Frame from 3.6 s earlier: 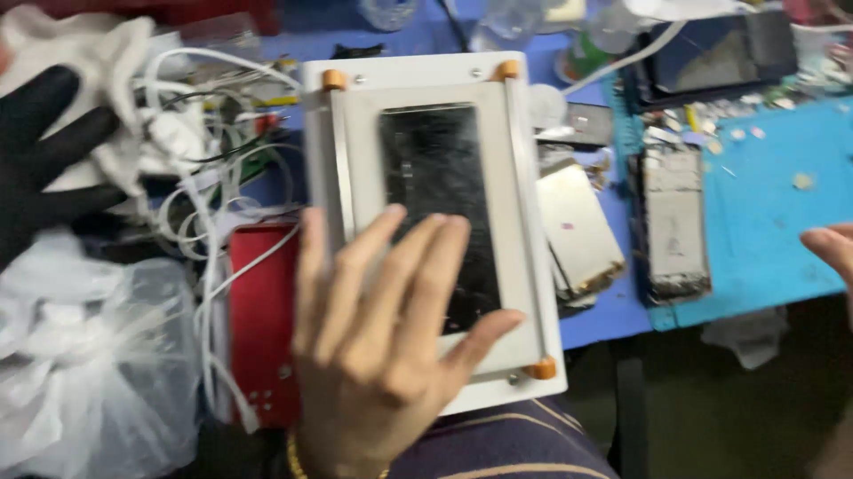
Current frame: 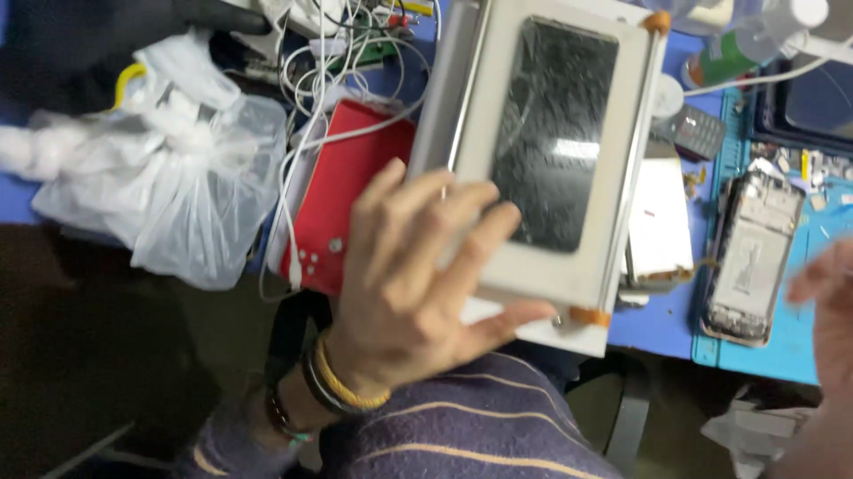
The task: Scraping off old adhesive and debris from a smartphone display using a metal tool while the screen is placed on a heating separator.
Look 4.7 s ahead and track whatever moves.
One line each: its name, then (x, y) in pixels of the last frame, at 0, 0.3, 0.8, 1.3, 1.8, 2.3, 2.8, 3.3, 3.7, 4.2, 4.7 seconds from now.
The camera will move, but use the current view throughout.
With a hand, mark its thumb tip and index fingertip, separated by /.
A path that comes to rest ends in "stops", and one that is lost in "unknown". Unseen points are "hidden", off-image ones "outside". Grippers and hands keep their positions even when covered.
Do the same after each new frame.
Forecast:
slim metal scraping tool: hidden (684, 45) (647, 32) (645, 45) (643, 39) (639, 31) (631, 36) (636, 24) (632, 35) (634, 27) (639, 34)
left hand: (548, 314)/(501, 215) (541, 294)/(500, 204) (541, 299)/(503, 209) (548, 303)/(508, 187) (551, 308)/(506, 187) (552, 309)/(506, 187) (550, 304)/(498, 181) stops

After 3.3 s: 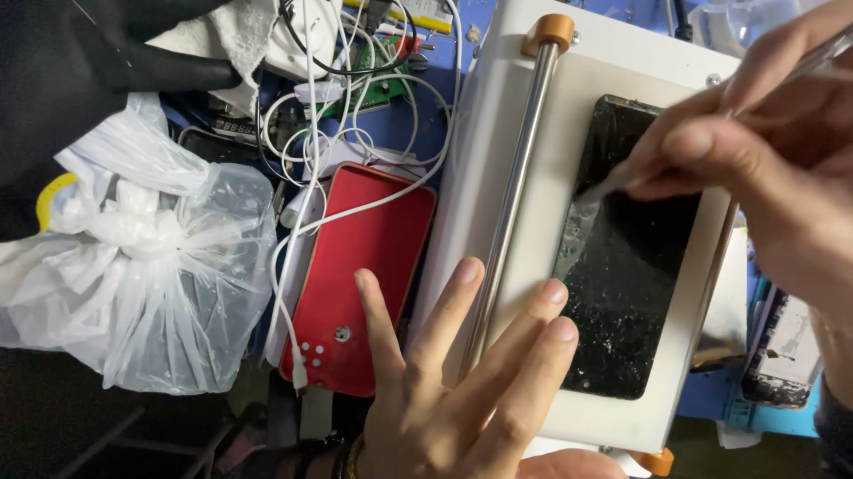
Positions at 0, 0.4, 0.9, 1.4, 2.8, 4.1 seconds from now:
slim metal scraping tool: (740, 109) (733, 124) (738, 114) (740, 119) (737, 132) (726, 137)
right hand: (679, 125)/(702, 129) (681, 133)/(701, 121) (674, 142)/(707, 137) (676, 143)/(711, 153) (681, 159)/(722, 141) (669, 151)/(711, 144)

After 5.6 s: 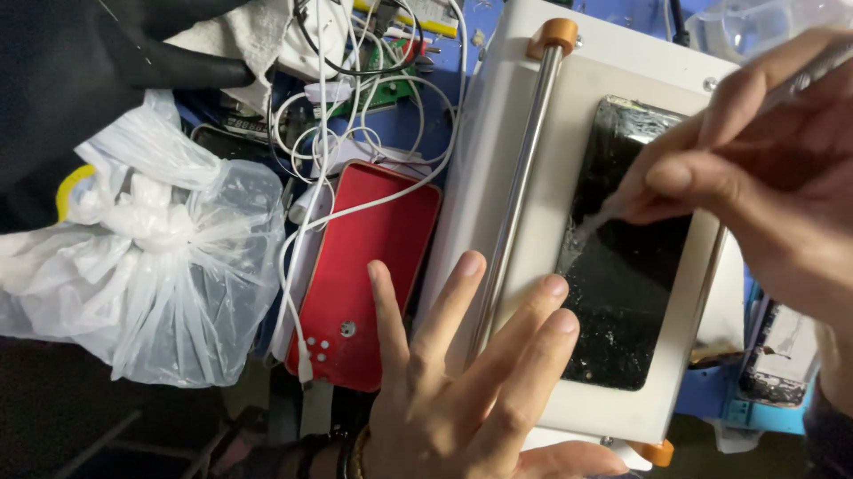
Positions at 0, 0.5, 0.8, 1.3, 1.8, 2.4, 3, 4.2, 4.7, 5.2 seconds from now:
slim metal scraping tool: (724, 133) (754, 75) (771, 100) (752, 120) (718, 111) (718, 106) (708, 118) (686, 153) (698, 149) (722, 129)
left hand: (619, 462)/(556, 316) (559, 373)/(544, 332) (494, 324)/(527, 321) outside/(572, 346) outside/(566, 334) outside/(563, 333) stops
right hand: (673, 148)/(713, 122) (669, 152)/(700, 125) (693, 181)/(704, 146) (681, 199)/(684, 111) (668, 147)/(701, 76) (668, 145)/(721, 62) (659, 150)/(699, 97) (651, 159)/(693, 105) (660, 156)/(703, 109) (674, 155)/(712, 125)

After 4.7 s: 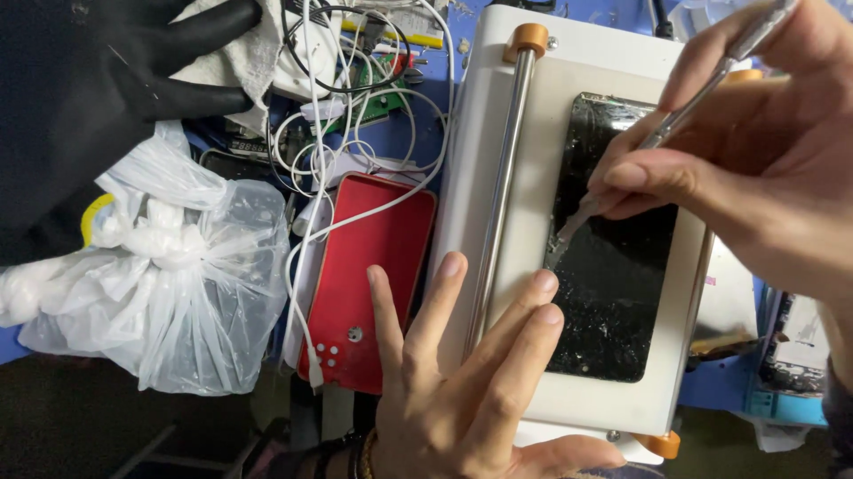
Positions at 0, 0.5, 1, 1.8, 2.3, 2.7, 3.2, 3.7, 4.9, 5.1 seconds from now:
slim metal scraping tool: (664, 128) (687, 107) (677, 141) (692, 149) (707, 122) (696, 142) (706, 128) (683, 162) (709, 107) (722, 108)
left hand: (618, 454)/(543, 310) (617, 454)/(543, 311) (618, 451)/(540, 309) (621, 453)/(543, 307) (623, 453)/(541, 309) (618, 455)/(540, 310) (620, 455)/(539, 309) (617, 457)/(538, 311) (631, 458)/(552, 308) (583, 409)/(539, 333)
right hand: (629, 138)/(664, 89) (645, 136)/(677, 104) (648, 143)/(661, 134) (645, 159)/(711, 103) (650, 160)/(699, 132) (654, 164)/(695, 124) (652, 161)/(699, 131) (653, 158)/(692, 136) (660, 145)/(714, 94) (656, 167)/(702, 116)

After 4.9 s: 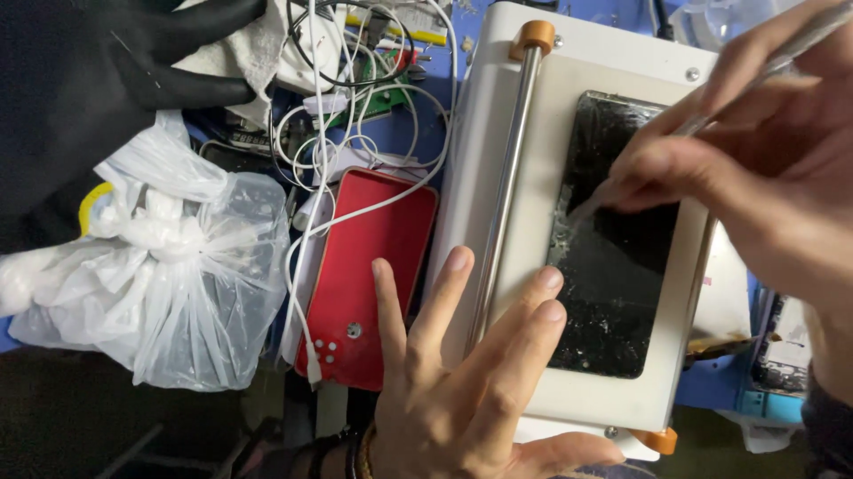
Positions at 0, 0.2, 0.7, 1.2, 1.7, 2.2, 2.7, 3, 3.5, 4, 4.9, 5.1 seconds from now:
slim metal scraping tool: (697, 122) (709, 123) (756, 105) (691, 129) (700, 122) (681, 117) (681, 104) (670, 97) (653, 139) (673, 120) (676, 134) (674, 139)
left hand: (623, 453)/(550, 309) (577, 408)/(536, 333) (499, 339)/(515, 319) (521, 355)/(521, 323) (623, 452)/(548, 304) (617, 448)/(544, 305) stops
right hand: (652, 156)/(702, 111) (648, 177)/(691, 130) (687, 182)/(702, 117) (647, 194)/(673, 136) (647, 158)/(686, 95) (645, 135)/(673, 91) (628, 135)/(655, 80) (619, 131)/(646, 81) (615, 157)/(643, 117) (626, 152)/(667, 111) (625, 163)/(669, 125) (627, 162)/(664, 126)

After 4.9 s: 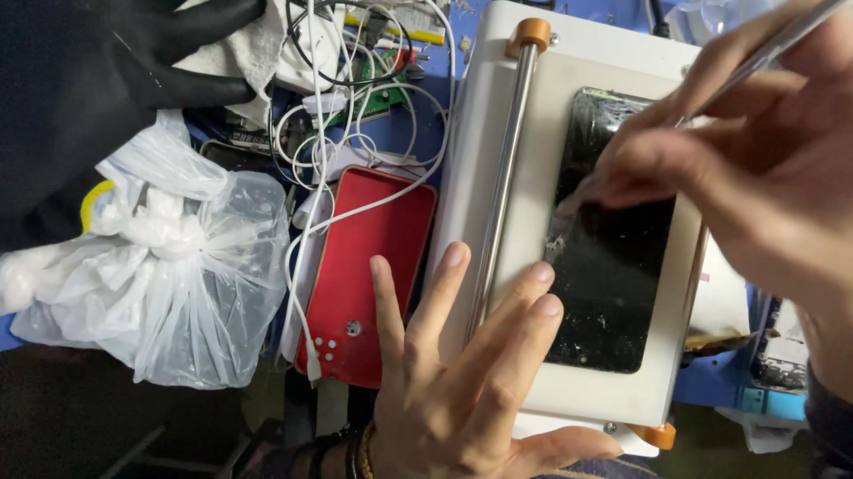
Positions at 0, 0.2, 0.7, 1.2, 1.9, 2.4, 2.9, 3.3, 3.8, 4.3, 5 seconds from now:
slim metal scraping tool: (684, 117) (682, 122) (686, 136) (689, 151) (707, 137) (752, 113) (746, 115) (723, 123) (700, 139) (693, 161) (690, 152)
left hand: (616, 444)/(543, 300) (616, 443)/(541, 297) (616, 444)/(538, 299) (616, 445)/(540, 296) (539, 348)/(527, 317) (525, 346)/(523, 309) (633, 451)/(551, 320) (625, 449)/(550, 301) (621, 446)/(545, 295) stops
right hand: (629, 148)/(676, 107) (631, 148)/(671, 109) (647, 137)/(690, 99) (640, 167)/(680, 131) (651, 187)/(685, 152) (671, 190)/(695, 156) (657, 197)/(686, 167) (657, 166)/(696, 130) (645, 172)/(684, 138) (647, 165)/(686, 129) (639, 164)/(672, 137)

